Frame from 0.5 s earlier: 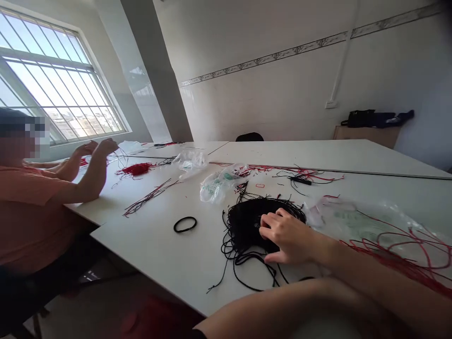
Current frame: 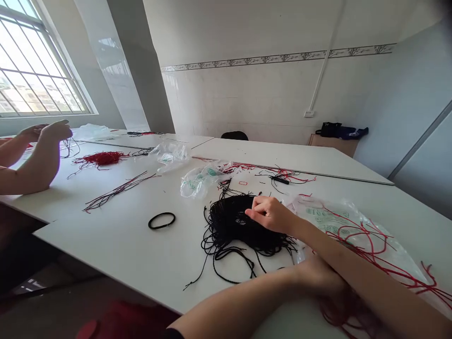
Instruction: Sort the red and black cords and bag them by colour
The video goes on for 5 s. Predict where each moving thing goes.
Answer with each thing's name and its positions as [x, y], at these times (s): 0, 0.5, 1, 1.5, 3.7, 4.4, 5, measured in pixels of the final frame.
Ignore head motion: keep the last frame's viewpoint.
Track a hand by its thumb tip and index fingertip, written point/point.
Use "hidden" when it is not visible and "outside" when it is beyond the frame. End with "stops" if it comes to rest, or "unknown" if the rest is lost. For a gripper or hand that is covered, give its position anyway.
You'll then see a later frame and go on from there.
bunch of red cords: [357, 282] [358, 281] [351, 259] [351, 260] hidden hidden [344, 282]
pile of black cords: [244, 224] [244, 224] [244, 224] [244, 224] [240, 224] [235, 215] [237, 218]
short black cord scrap: hidden hidden [289, 153] [297, 175] hidden hidden hidden
left hand: [354, 287]/[373, 282] [359, 287]/[366, 291] [356, 285]/[359, 284] [350, 282]/[359, 282] unknown
right hand: [248, 213]/[266, 224] [256, 193]/[274, 198] [278, 131]/[284, 138] [291, 167]/[294, 166] [246, 251]/[242, 229] [235, 237]/[238, 220] [234, 208]/[237, 212]

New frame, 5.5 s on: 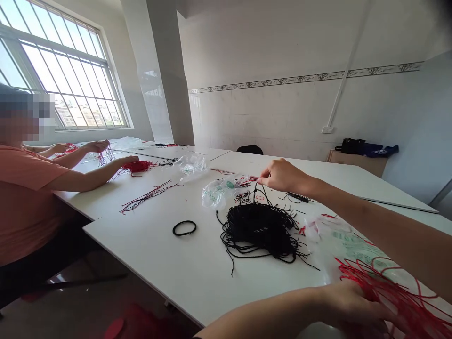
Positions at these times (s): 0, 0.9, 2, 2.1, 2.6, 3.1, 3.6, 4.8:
bunch of red cords: [388, 297] [410, 329] [400, 322] [399, 321] [395, 320] [392, 319] [400, 323] hidden
black cord strand: [257, 193] [258, 156] [273, 168] [273, 162] hidden hidden hidden hidden
left hand: [408, 337]/[409, 336] [404, 325]/[416, 336] [403, 329]/[414, 336] [404, 330]/[415, 336] [409, 337]/[414, 337] [410, 338]/outside [407, 334]/[415, 338] unknown
right hand: [260, 180]/[266, 188] [266, 124]/[265, 134] [274, 136]/[277, 141] [274, 135]/[277, 140] [272, 200]/[280, 205] [254, 226]/[253, 207] [284, 187]/[274, 187] [259, 226]/[257, 217]

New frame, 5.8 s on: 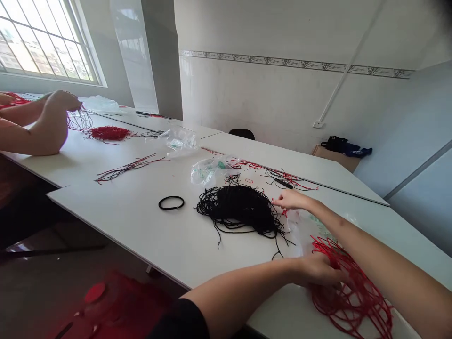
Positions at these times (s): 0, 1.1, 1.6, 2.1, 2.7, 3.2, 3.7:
bunch of red cords: [347, 287] [354, 291] [357, 288] [357, 293] [353, 282] [355, 282] [372, 276]
knotted black cord loop: hidden hidden hidden hidden [298, 129] [369, 137] [416, 267]
left hand: [353, 286]/[358, 291] [347, 276]/[351, 282] [352, 278]/[354, 285] [352, 281]/[354, 287] [348, 276]/[355, 286] [354, 274]/[354, 283] [349, 241]/[358, 244]
right hand: [275, 203]/[284, 209] [260, 200]/[256, 196] [253, 179]/[250, 181] [248, 194]/[245, 196] [347, 63]/[342, 68] outside/[445, 63] [426, 207]/[419, 209]

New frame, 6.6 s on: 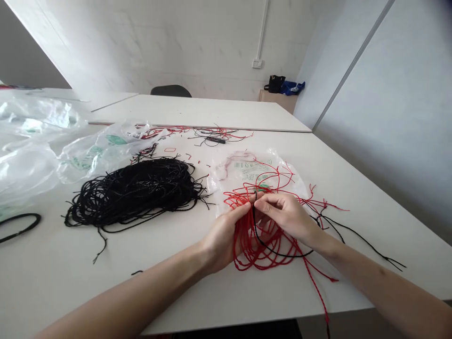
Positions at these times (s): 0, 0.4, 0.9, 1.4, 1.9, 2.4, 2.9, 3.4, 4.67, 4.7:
knotted black cord loop: [293, 255] [285, 253] [285, 260] [283, 260] [284, 260] [286, 260] [287, 258] [287, 261] [286, 270] [286, 271]
left hand: [253, 206]/[263, 196] [250, 211]/[260, 197] [248, 209]/[259, 197] [249, 210]/[259, 196] [253, 216]/[262, 198] [254, 219]/[256, 197] [257, 222]/[261, 204] [253, 213]/[260, 207] [254, 211]/[266, 208] [254, 211]/[266, 208]
right hand: [257, 207]/[252, 215] [256, 211]/[256, 219] [257, 212]/[254, 219] [254, 220]/[247, 220] [250, 225]/[252, 227] [254, 221]/[251, 218] [256, 215]/[255, 216] [258, 217]/[259, 225] [261, 228]/[264, 237] [261, 229]/[263, 237]

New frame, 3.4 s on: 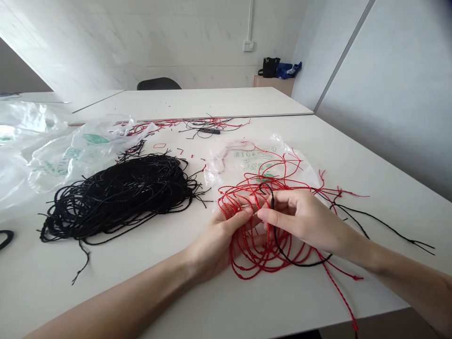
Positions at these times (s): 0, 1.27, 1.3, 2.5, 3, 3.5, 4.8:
knotted black cord loop: [300, 265] [300, 277] [300, 277] [299, 272] [300, 271] stops
left hand: [254, 208]/[261, 200] [255, 206]/[269, 201] [255, 206]/[269, 201] [261, 216]/[266, 202] [256, 208]/[270, 200] [252, 207]/[266, 196] [256, 219]/[265, 192]
right hand: [260, 213]/[262, 221] [265, 226]/[269, 235] [265, 226]/[268, 235] [261, 220]/[266, 234] [256, 224]/[262, 236] [256, 223]/[258, 226] [255, 226]/[265, 228]

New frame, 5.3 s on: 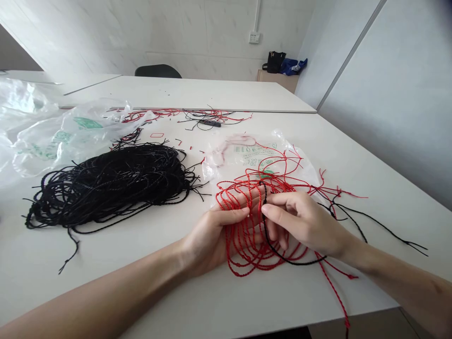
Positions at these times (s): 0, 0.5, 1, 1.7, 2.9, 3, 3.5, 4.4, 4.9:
bunch of red cords: [256, 232] [256, 231] [255, 234] [256, 236] [260, 238] [260, 237] [259, 238] [263, 244] [254, 225]
knotted black cord loop: [297, 264] [299, 263] [298, 265] [299, 265] [301, 267] [301, 267] [311, 241] [253, 250] [254, 225]
left hand: [251, 212]/[265, 188] [242, 202]/[270, 186] [243, 204]/[272, 190] [242, 203]/[271, 189] [241, 198]/[276, 189] [241, 197]/[277, 190] [237, 190]/[279, 187] [251, 224]/[270, 223] [258, 232]/[265, 230]
right hand: [261, 211]/[271, 231] [257, 213]/[262, 224] [254, 222]/[266, 231] [250, 223]/[263, 228] [246, 227]/[253, 228] [245, 227]/[254, 228] [241, 231]/[253, 229] [94, 204]/[106, 201] [47, 187]/[71, 189]

